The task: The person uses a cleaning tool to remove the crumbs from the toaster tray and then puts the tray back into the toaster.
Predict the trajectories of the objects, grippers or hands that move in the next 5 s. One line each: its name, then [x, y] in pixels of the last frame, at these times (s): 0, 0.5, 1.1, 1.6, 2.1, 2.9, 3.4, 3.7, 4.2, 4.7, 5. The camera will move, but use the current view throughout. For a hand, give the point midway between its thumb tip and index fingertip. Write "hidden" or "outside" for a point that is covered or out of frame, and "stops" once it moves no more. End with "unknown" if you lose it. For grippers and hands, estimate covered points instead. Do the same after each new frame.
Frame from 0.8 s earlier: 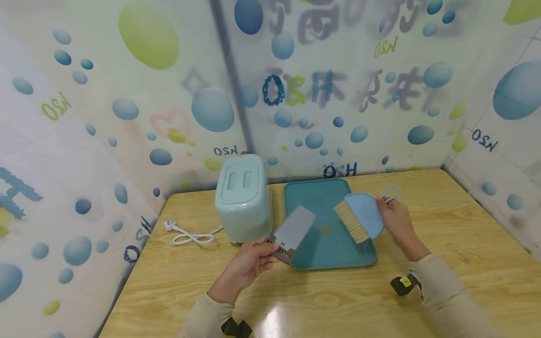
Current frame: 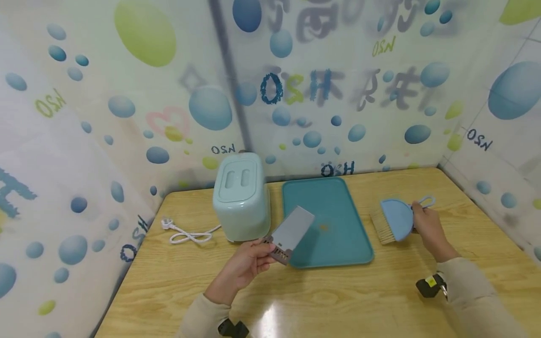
gray metal crumb tray: [291, 233] [291, 234] [287, 238] [281, 243] [269, 251] [243, 269] [234, 274] [230, 276] [228, 275] [232, 275] [239, 271]
left hand: [272, 246] [273, 248] [269, 251] [262, 259] [251, 267] [224, 291] [216, 296] [214, 297] [212, 296] [216, 296] [226, 291]
right hand: [409, 207] [422, 207] [435, 214] [415, 198] [373, 186] [307, 181] [275, 190] [265, 193] [247, 197] [243, 201] [242, 201]

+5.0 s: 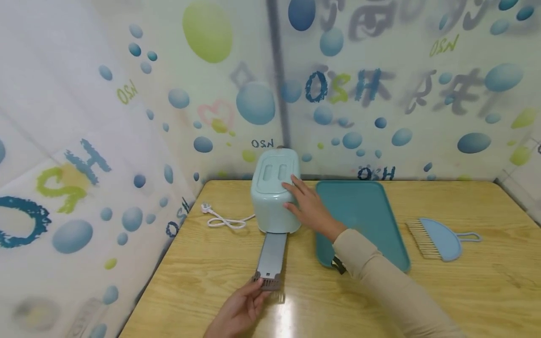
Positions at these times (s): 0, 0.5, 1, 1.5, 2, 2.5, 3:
gray metal crumb tray: [271, 260] [275, 250] [278, 241] [278, 236] [277, 234] [277, 234] hidden
left hand: [259, 277] [263, 258] [270, 240] [271, 236] stops

